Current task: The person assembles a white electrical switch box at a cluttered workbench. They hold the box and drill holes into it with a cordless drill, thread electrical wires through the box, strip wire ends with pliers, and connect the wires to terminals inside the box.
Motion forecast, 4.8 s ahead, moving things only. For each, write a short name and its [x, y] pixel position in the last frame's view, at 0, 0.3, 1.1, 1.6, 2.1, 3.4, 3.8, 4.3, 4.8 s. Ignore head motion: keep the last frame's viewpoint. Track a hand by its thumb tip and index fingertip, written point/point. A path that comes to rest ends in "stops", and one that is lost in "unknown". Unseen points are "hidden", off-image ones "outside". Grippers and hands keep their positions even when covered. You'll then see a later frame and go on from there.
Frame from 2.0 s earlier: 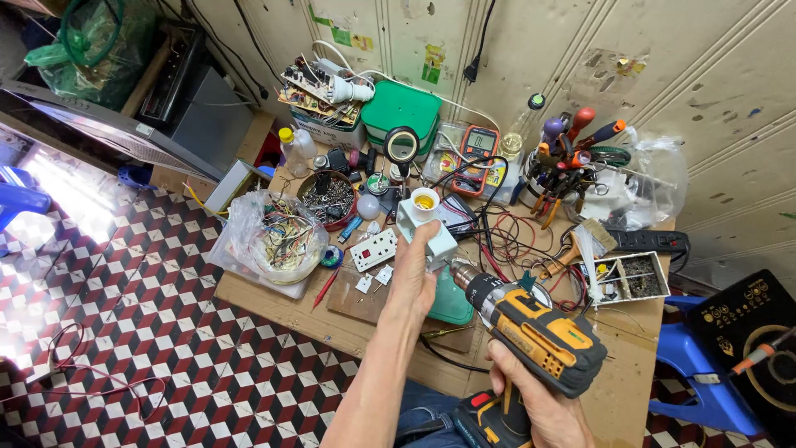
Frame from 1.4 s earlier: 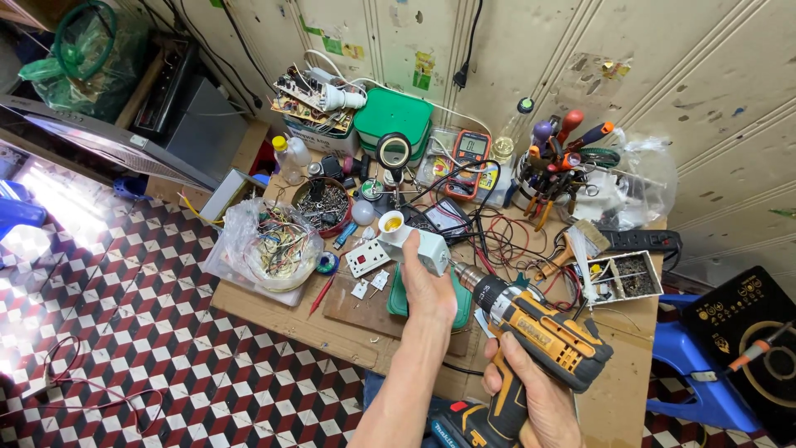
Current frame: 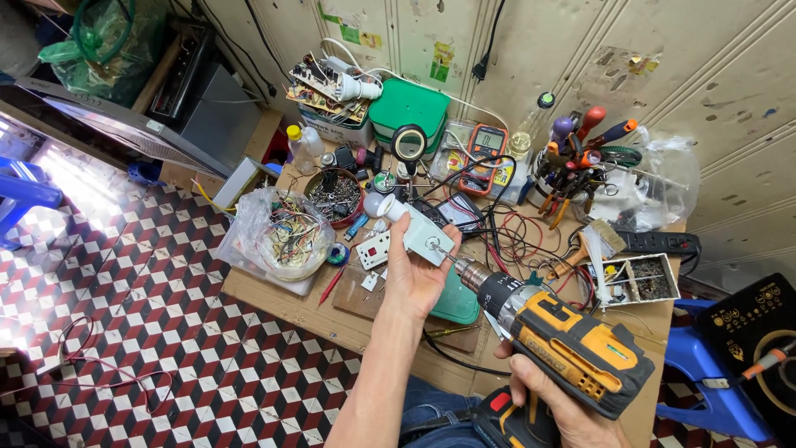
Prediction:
white switch box with lamp socket: [423, 236] [417, 238] [425, 233] [416, 226] [432, 206] [433, 220] [434, 218] [423, 213] [421, 214]
yellow and black cordless drill: [560, 339] [547, 349] [541, 347] [578, 337] [595, 328] [577, 347] [583, 347] [581, 347] [576, 346]
left hand: [403, 216]/[432, 221] [407, 219]/[422, 226] [416, 217]/[423, 216] [393, 208]/[431, 197] [399, 204]/[438, 182] [397, 206]/[430, 194] [400, 205]/[435, 191] [387, 207]/[407, 186] [384, 208]/[406, 187]
right hand: [517, 360]/[521, 330] [504, 370]/[520, 346] [505, 372]/[522, 338] [541, 360]/[535, 319] [564, 349]/[534, 335] [525, 371]/[543, 329] [529, 373]/[542, 326] [526, 372]/[540, 331] [523, 374]/[536, 330]

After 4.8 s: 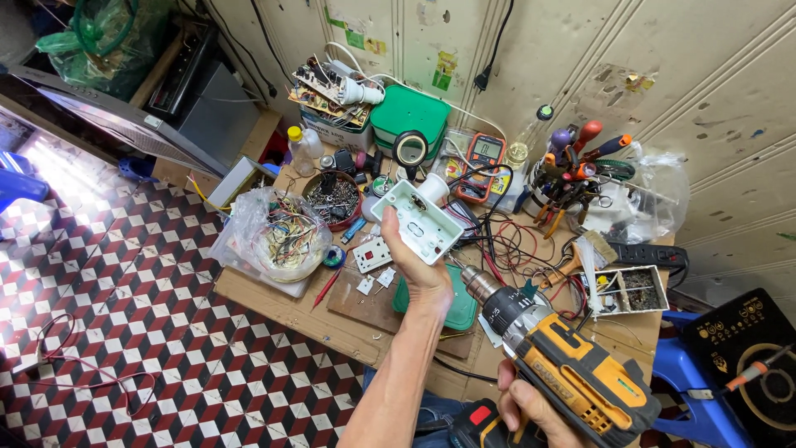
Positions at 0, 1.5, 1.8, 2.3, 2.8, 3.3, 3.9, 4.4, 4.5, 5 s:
white switch box with lamp socket: [419, 221] [411, 237] [411, 242] [404, 247] [402, 247] [426, 270] [378, 279] [360, 291] [360, 295] [368, 288]
yellow and black cordless drill: [568, 358] [542, 364] [538, 361] [552, 369] [544, 363] [679, 402] [626, 403] [615, 393] stops
left hand: [383, 215]/[405, 194] [380, 226]/[405, 215] [377, 233]/[405, 221] [369, 240]/[402, 225] [364, 238]/[407, 224] [403, 249]/[427, 246] [356, 268]/[367, 258] [334, 284]/[352, 276] [335, 286]/[353, 278] [345, 276]/[368, 275]
right hand: [516, 385]/[529, 341] [496, 387]/[512, 354] [493, 383]/[506, 354] [498, 395]/[502, 360] [495, 385]/[508, 345] [627, 401]/[671, 386] [605, 429]/[659, 398] [594, 414]/[651, 389] [592, 414]/[647, 384] [595, 414]/[641, 383]

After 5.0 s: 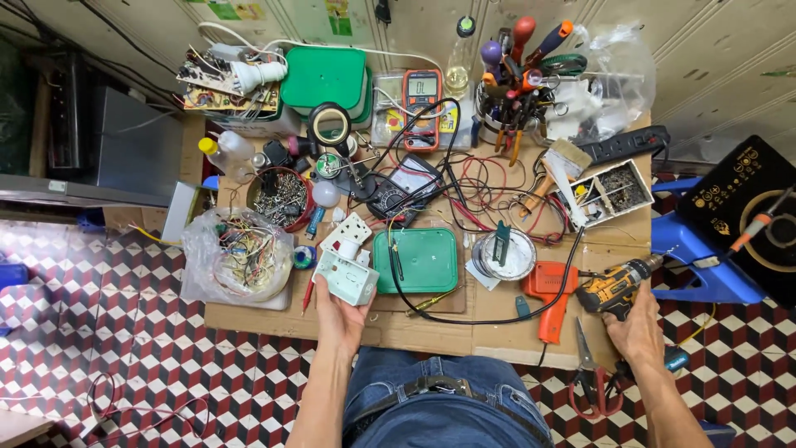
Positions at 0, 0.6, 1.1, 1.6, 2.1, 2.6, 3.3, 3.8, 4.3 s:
white switch box with lamp socket: [346, 276] [338, 266] [386, 247] [397, 225] [346, 175] [359, 207] [335, 194] [331, 192] [338, 199]
yellow and black cordless drill: [617, 291] [622, 310] stops
black cable with yellow and blue wire ends: [454, 322] [473, 329] [467, 328] [480, 327] [488, 315] [416, 259] [405, 259] [427, 263] [376, 247]
left hand: [316, 275]/[342, 262] [307, 261]/[338, 252] [364, 238]/[384, 242] [379, 224]/[399, 233] [323, 186]/[337, 168] [316, 200]/[360, 200] [305, 200]/[345, 196] [311, 206]/[344, 185] [337, 208]/[357, 201]
right hand: [604, 316]/[644, 273] [389, 276]/[405, 268] [391, 288]/[401, 276] [566, 297]/[575, 313] [591, 299]/[589, 292] [368, 257]/[378, 234] [360, 249]/[368, 234] [395, 244]/[393, 241] [343, 239]/[345, 227]

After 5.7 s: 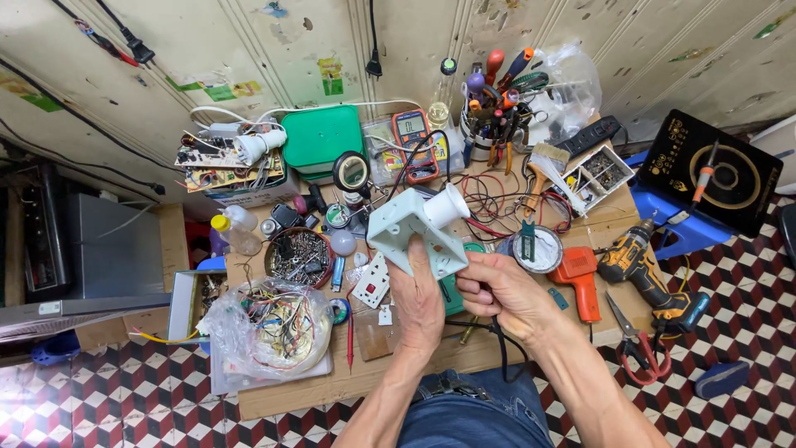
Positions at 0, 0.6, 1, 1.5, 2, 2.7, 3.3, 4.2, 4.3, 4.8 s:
white switch box with lamp socket: [418, 233] [338, 286] [343, 305] [384, 285] [457, 264] [469, 261] stops
black cable with yellow and blue wire ends: [495, 329] [494, 318] [488, 318] [501, 295] [543, 272] [507, 276] [494, 275] [497, 292] [496, 292] [503, 308]
left hand: [414, 239]/[412, 226] [331, 289]/[350, 290] [325, 311]/[359, 320] [386, 291]/[393, 295] [466, 273]/[433, 263] [444, 265]/[446, 262] [403, 284]/[404, 283] [458, 287]/[460, 283] [458, 287]/[459, 279] [455, 287]/[449, 272]
right hand: [458, 268]/[460, 273] [559, 273]/[569, 247] [443, 339]/[441, 313] [507, 314]/[506, 300] [543, 291]/[542, 276] [541, 303]/[528, 294] [547, 281]/[533, 275] [495, 295]/[489, 295] [496, 297]/[491, 297] [498, 309]/[497, 313]

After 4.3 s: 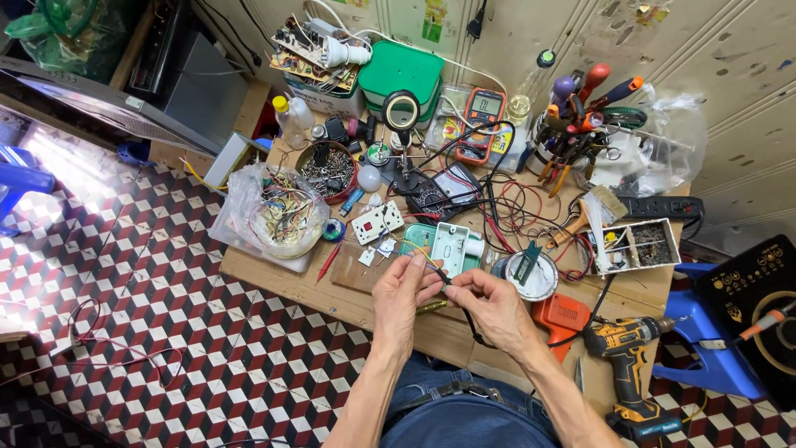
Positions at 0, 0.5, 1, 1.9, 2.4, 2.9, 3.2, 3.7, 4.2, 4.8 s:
black cable with yellow and blue wire ends: [450, 284] [449, 303] [445, 311] [444, 292] [447, 299] [457, 315] [457, 316] [456, 317] [450, 313] [439, 302]
left hand: [418, 259]/[428, 256] [415, 257]/[423, 246] [395, 248]/[404, 234] [414, 258]/[420, 246] [394, 254]/[400, 239] [453, 301]/[455, 294] [450, 293]/[451, 289] [451, 292]/[451, 288] [448, 294]/[447, 289] [409, 259]/[422, 263]
right hand: [452, 291]/[450, 290] [450, 305]/[449, 309] [450, 316]/[449, 322] [455, 283]/[445, 281] [480, 271]/[473, 271] [483, 268]/[477, 272] [484, 267]/[480, 272] [486, 268]/[483, 275] [485, 272]/[483, 278] [475, 280]/[472, 286]

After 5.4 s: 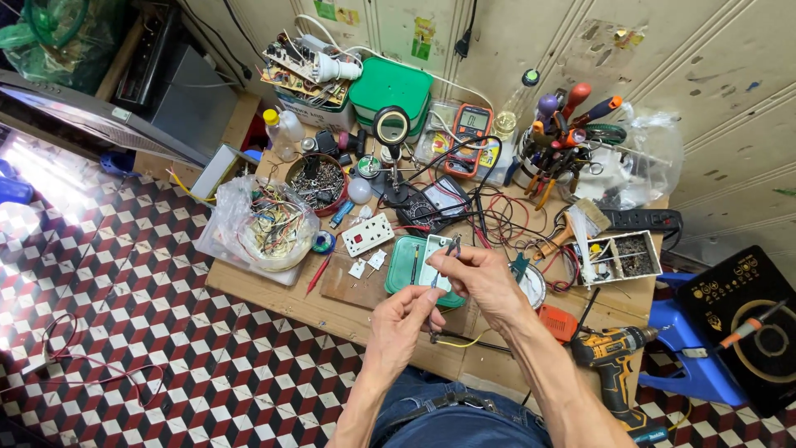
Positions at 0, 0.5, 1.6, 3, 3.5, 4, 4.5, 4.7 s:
black cable with yellow and blue wire ends: [438, 331] [435, 341] [431, 340] [428, 334] [439, 331] [467, 337] [391, 329] [390, 330]
left hand: [431, 294]/[444, 296] [428, 297]/[433, 280] [426, 284]/[433, 283] [421, 281]/[425, 280] [425, 290]/[430, 289] [444, 296]/[454, 301] [309, 301]/[313, 299] [302, 311]/[308, 308]
right hand: [435, 263]/[436, 275] [455, 251]/[445, 261] [444, 272]/[445, 270] [460, 264]/[435, 268] [436, 272]/[432, 269] [462, 272]/[452, 259] [455, 327]/[445, 328] [467, 285]/[460, 286]

